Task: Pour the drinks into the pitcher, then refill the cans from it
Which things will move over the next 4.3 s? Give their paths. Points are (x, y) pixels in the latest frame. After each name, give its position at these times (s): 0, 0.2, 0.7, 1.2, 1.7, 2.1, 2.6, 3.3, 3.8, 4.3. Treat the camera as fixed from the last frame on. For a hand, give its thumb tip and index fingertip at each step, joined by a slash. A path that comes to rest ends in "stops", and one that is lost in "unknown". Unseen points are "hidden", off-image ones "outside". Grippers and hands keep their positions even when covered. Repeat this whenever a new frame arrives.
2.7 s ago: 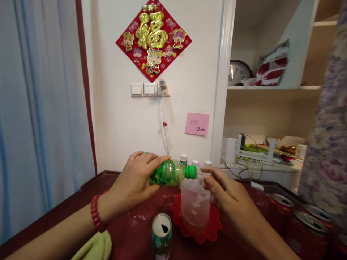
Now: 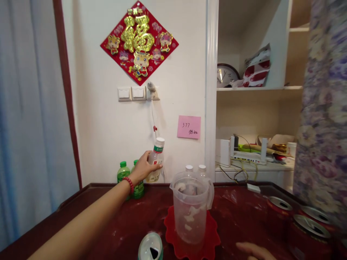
clear bottle with green and red neck band: (156, 162) (162, 172) (170, 185) (161, 177) (158, 167) (167, 160) (178, 157) (180, 176) (178, 181) (173, 178)
white cap of the green-banded bottle: (160, 142) (180, 155) (196, 172) (188, 167) (219, 179) (227, 187) (225, 191) (205, 176) (203, 179) (202, 176)
left hand: (163, 165)/(157, 155) (167, 183)/(164, 162) (170, 192)/(174, 169) (162, 187)/(164, 166) (150, 164)/(167, 157) (164, 156)/(178, 158) (167, 154)/(183, 155) (172, 183)/(179, 166) (166, 183)/(180, 168) (157, 179)/(174, 161)

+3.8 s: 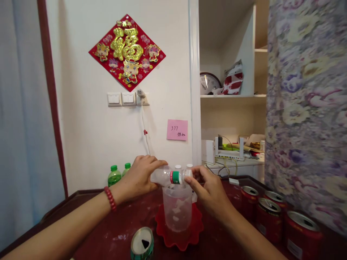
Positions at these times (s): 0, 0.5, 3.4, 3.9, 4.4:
clear bottle with green and red neck band: (164, 176) (159, 174) (101, 181) stops
clear bottle with white and orange label: (178, 168) hidden (150, 162) (157, 172) (157, 170)
white cap of the green-banded bottle: (188, 176) (189, 173) (100, 171) stops
white cap of the orange-label bottle: (178, 166) hidden (153, 145) (170, 163) (172, 163)
left hand: (156, 181)/(168, 167) (147, 178)/(163, 161) (155, 163)/(151, 155) (158, 183)/(162, 171) (159, 181)/(161, 168)
right hand: (186, 175)/(189, 178) (185, 174)/(185, 168) (210, 198)/(203, 200) (165, 159)/(170, 166) (168, 168)/(168, 152)

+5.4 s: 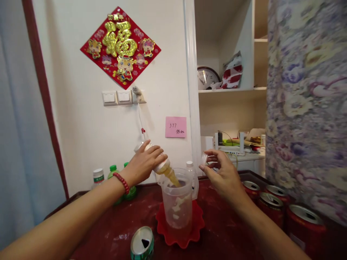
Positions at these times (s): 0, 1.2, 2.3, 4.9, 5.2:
clear bottle with white and orange label: (157, 162) (163, 163) (159, 173) (87, 204) (87, 204)
clear bottle with white and yellow lemon label: (191, 177) (191, 177) hidden (208, 166) (222, 182)
white cap of the orange-label bottle: (204, 159) (199, 169) (182, 171) hidden (83, 187)
white cap of the lemon-label bottle: (189, 163) (189, 163) hidden (210, 150) (222, 147)
left hand: (152, 161)/(166, 158) (160, 164)/(176, 158) (151, 182)/(162, 162) unknown
right hand: (203, 164)/(204, 153) (202, 173)/(204, 164) (177, 160)/(179, 177) (203, 165)/(209, 157) (221, 174)/(221, 157)

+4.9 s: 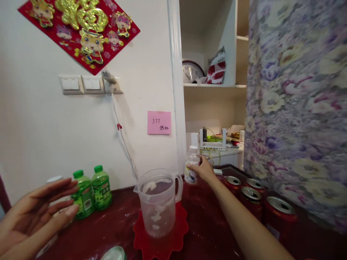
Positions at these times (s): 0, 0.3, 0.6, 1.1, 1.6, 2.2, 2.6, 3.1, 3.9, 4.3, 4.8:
clear bottle with white and yellow lemon label: (192, 166) (206, 186) (194, 238) (168, 213) (121, 188) (122, 175) (129, 167) (135, 160) (134, 168) (143, 180) (149, 180)
white cap of the lemon-label bottle: (194, 149) (207, 145) (196, 175) (198, 183) (142, 167) (161, 158) (186, 161) (191, 166) (187, 169) (175, 177) (180, 180)
right hand: (187, 165)/(193, 156) (205, 177)/(205, 156) outside/(189, 184) (186, 187)/(197, 195) (134, 160)/(147, 169) (157, 168)/(161, 149) (183, 169)/(186, 153) (190, 172)/(191, 158) (186, 174)/(186, 162) (175, 186)/(173, 170) (180, 178)/(181, 186)

